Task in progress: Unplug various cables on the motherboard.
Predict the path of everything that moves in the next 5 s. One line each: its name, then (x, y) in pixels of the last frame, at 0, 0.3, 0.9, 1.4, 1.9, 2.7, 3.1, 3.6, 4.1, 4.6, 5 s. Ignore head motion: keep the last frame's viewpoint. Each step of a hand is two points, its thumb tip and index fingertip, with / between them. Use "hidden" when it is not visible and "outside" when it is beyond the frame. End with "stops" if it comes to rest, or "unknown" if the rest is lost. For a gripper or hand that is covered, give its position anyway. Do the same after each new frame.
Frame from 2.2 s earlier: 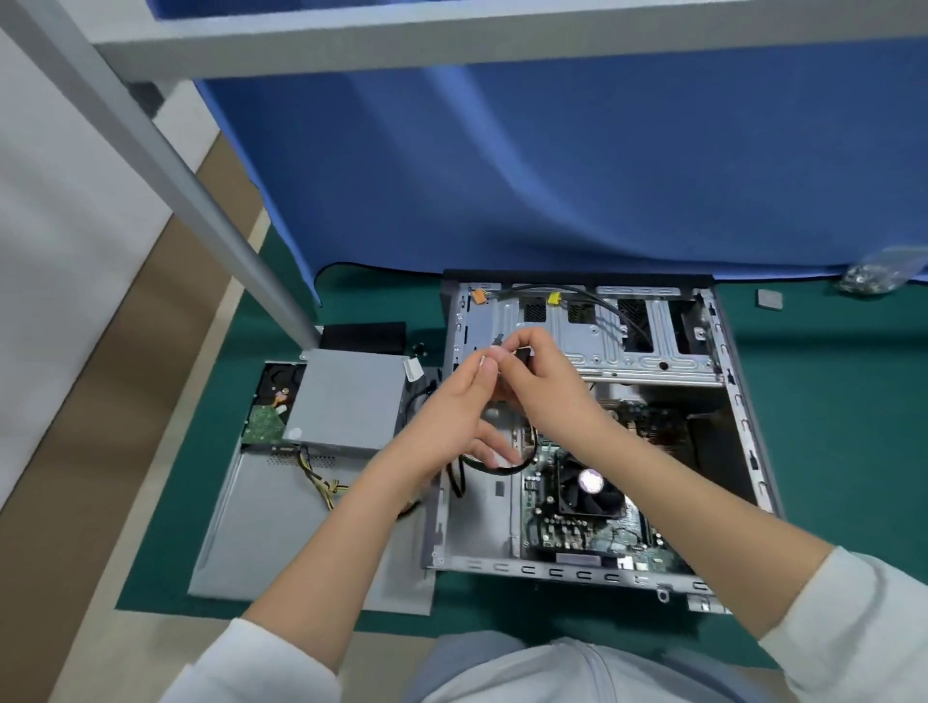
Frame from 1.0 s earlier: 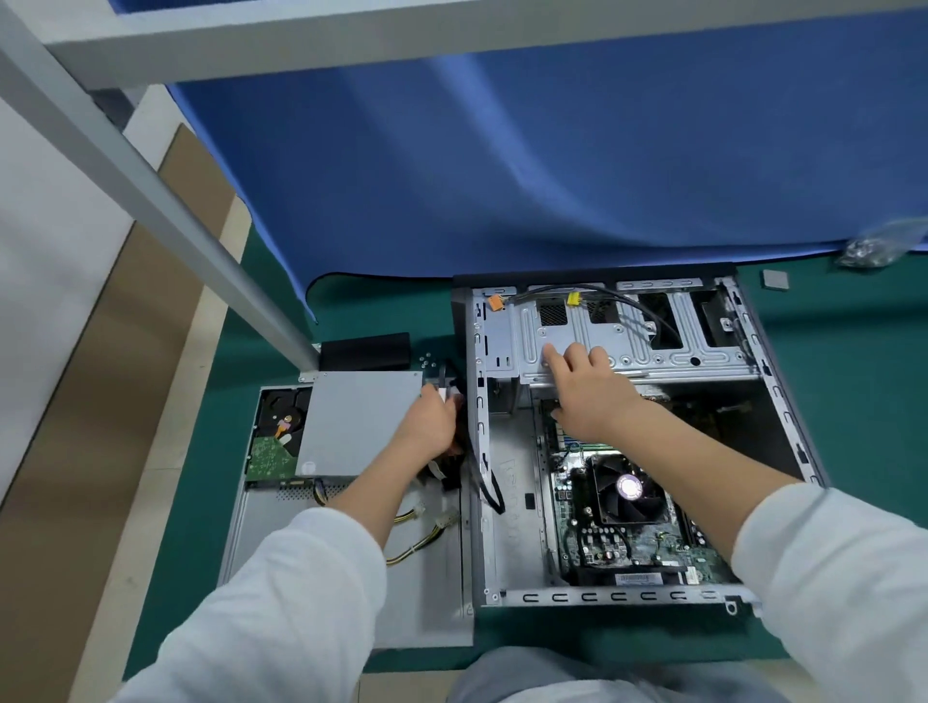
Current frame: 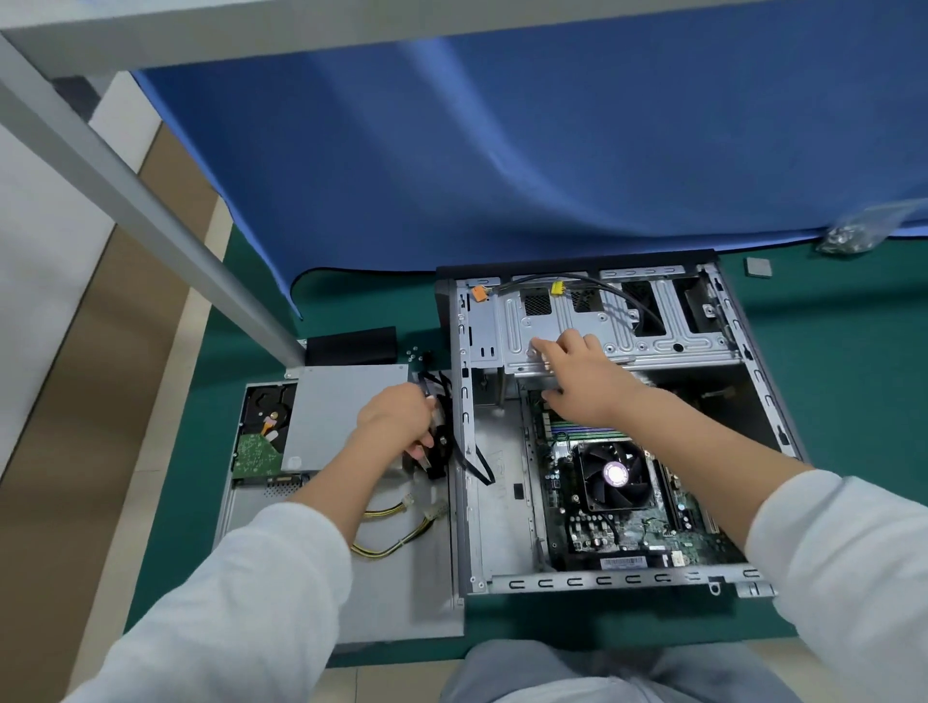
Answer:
black SATA cable with white label: (452, 441) (423, 419) stops
left hand: (419, 408)/(427, 422) (409, 422)/(418, 432) (462, 416)/(452, 428) stops
right hand: (543, 385)/(533, 336) (568, 372)/(546, 354) (555, 448)/(554, 420) (558, 411)/(545, 401) (549, 400)/(531, 398) (550, 404)/(534, 404) (557, 402)/(544, 401) (540, 414)/(539, 388) (543, 416)/(540, 404) (550, 401)/(530, 392) (548, 399)/(527, 388)

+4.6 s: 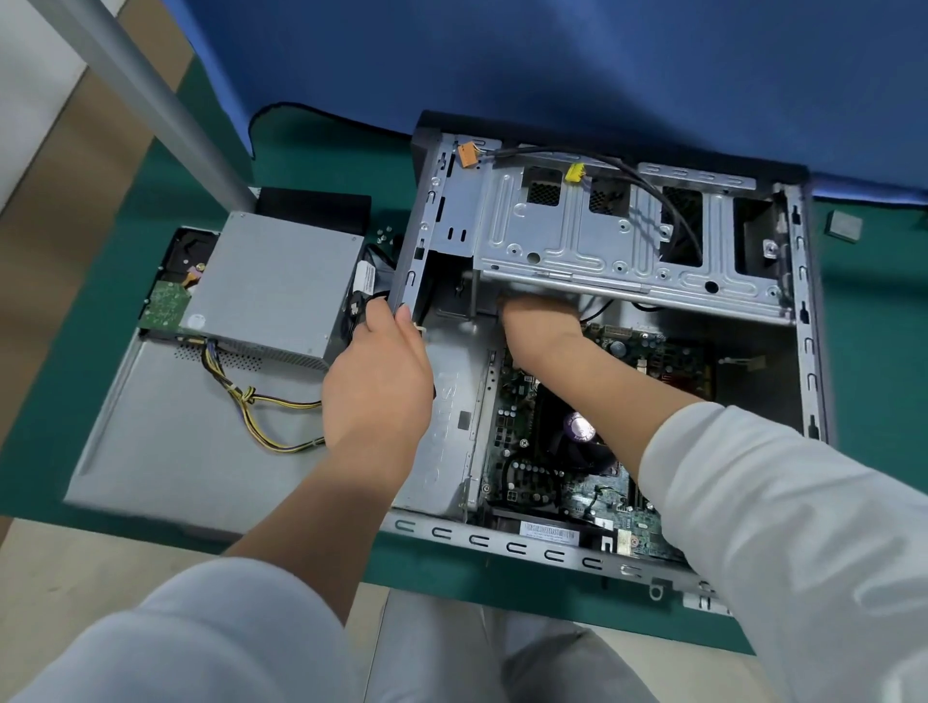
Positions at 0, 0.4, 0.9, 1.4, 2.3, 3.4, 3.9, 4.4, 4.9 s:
thin black front-panel cable: (596, 312) (595, 311) (594, 309) (600, 312) (599, 314) (598, 316) (597, 314) (577, 313) (577, 313)
right hand: (531, 326)/(512, 311) (529, 323)/(509, 306) (527, 326)/(512, 311) (512, 336)/(507, 330) (513, 338)/(518, 327) (538, 336)/(518, 326) (533, 329)/(518, 327) (539, 361)/(519, 326) (575, 320)/(570, 320)

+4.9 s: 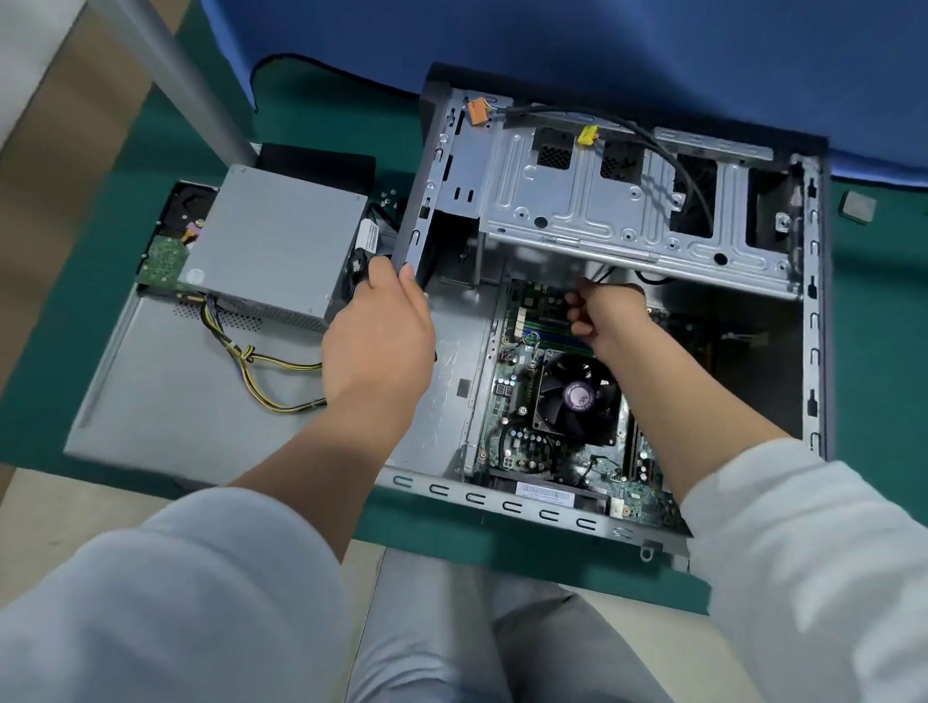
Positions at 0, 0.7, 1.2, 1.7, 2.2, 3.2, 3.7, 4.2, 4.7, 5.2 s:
slim silver screwdriver: (551, 238) (551, 238) (551, 238) (577, 243) (580, 310) (690, 304) (693, 299) (678, 302) (672, 307) (667, 314)
left hand: (402, 266)/(386, 281) (403, 267)/(384, 281) (401, 267)/(385, 282) (397, 266)/(385, 284) (412, 269)/(395, 288) (609, 385)/(593, 334) (608, 364)/(581, 358) (609, 363)/(580, 359) (614, 367)/(584, 356) (614, 368)/(581, 360)
right hand: (579, 291)/(574, 290) (616, 260)/(602, 259) (601, 242)/(612, 243) (612, 241)/(627, 243) (593, 320)/(596, 317) (703, 294)/(700, 307) (703, 304)/(691, 304) (687, 301)/(684, 302) (680, 301)/(679, 304) (686, 323)/(671, 303)

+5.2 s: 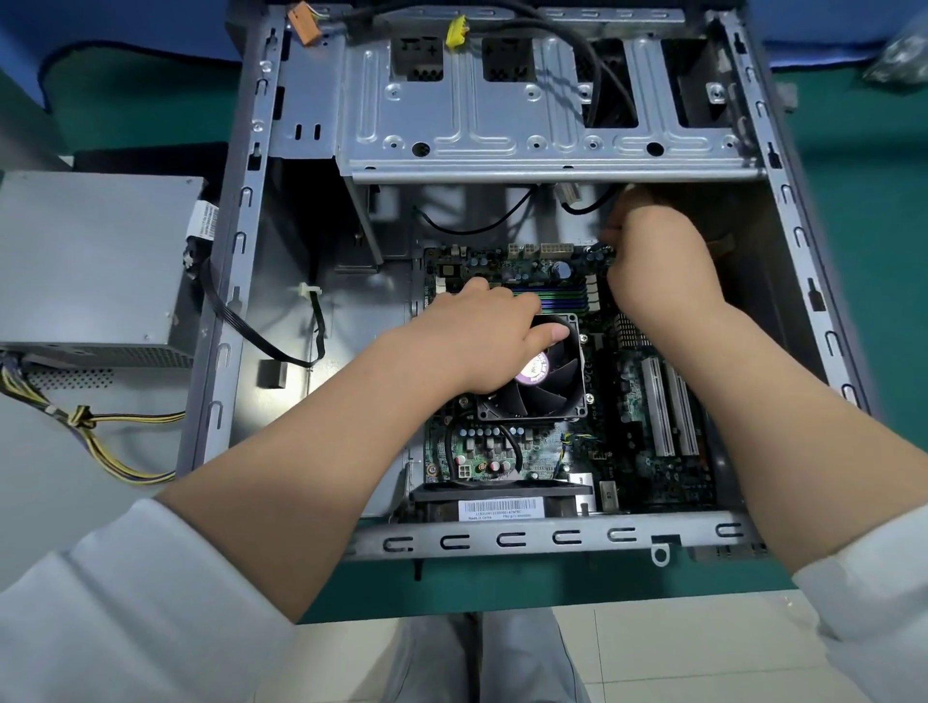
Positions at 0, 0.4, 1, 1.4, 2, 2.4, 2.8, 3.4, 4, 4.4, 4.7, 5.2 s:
slim silver screwdriver: (609, 252) hidden hidden hidden hidden hidden hidden hidden hidden hidden hidden (627, 238)
left hand: (561, 324)/(523, 326) (561, 324)/(524, 324) (559, 323)/(525, 321) (561, 324)/(528, 318) (562, 324)/(527, 318) (562, 326)/(527, 318) (561, 324)/(526, 316) (562, 327)/(525, 318) (562, 328)/(525, 319) (562, 327)/(528, 316) (561, 329)/(527, 319) (549, 287)/(531, 270)
right hand: (632, 251)/(610, 234) (620, 221)/(642, 245) (618, 222)/(623, 234) (618, 218)/(626, 238) (619, 212)/(625, 227) (615, 212)/(619, 230) (613, 222)/(619, 227) (610, 212)/(612, 224) (618, 213)/(622, 240) (621, 220)/(625, 240) (630, 221)/(624, 230) (652, 214)/(648, 230)

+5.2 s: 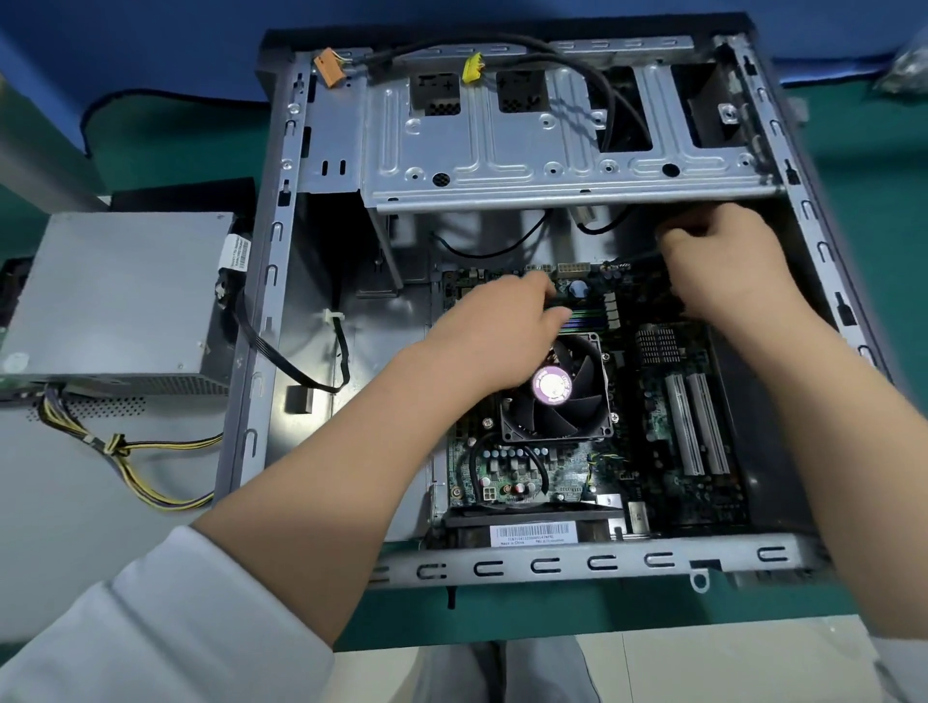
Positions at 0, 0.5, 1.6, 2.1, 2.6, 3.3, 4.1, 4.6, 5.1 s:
slim silver screwdriver: (645, 254) (623, 262) outside (420, 91) (426, 103) (427, 105) (467, 93) (592, 304) (471, 297)
left hand: (568, 304)/(550, 288) (545, 281)/(552, 269) outside (136, 143)/(156, 139) (254, 191)/(254, 192) (247, 190)/(265, 196) (203, 155)/(238, 158) (256, 265)/(249, 262) (255, 266)/(249, 281)
right hand: (669, 230)/(666, 245) (633, 250)/(630, 251) outside (394, 98)/(412, 111) (403, 137)/(406, 128) (406, 142)/(411, 129) (409, 50)/(408, 95) (540, 275)/(526, 297) (440, 301)/(452, 301)

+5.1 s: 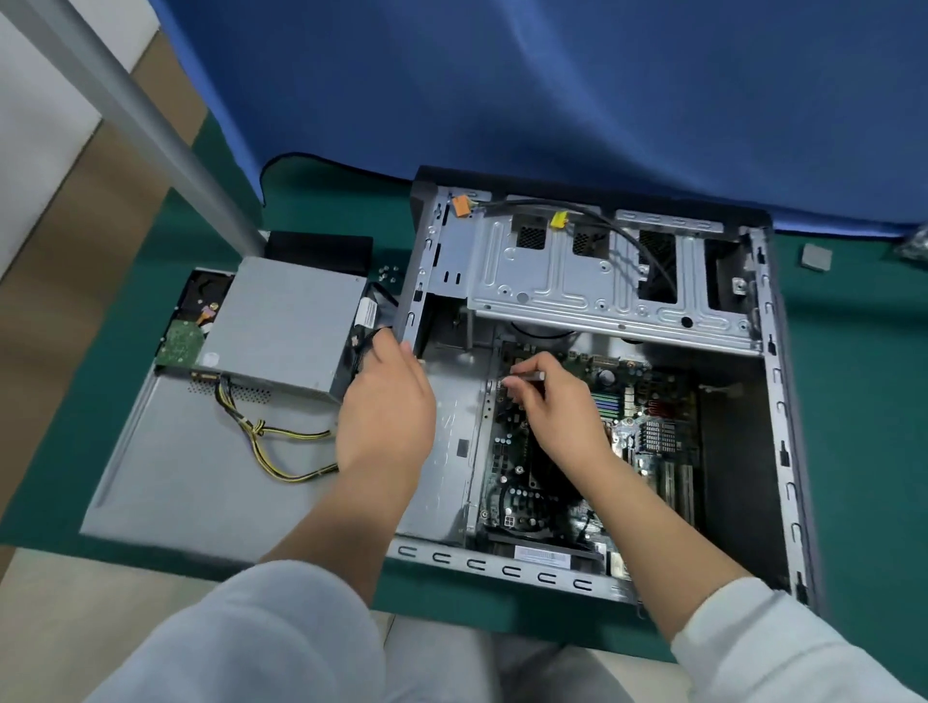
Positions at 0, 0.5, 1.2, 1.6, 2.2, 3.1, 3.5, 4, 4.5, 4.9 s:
slim silver screwdriver: (528, 377) (524, 376) (516, 376) stops

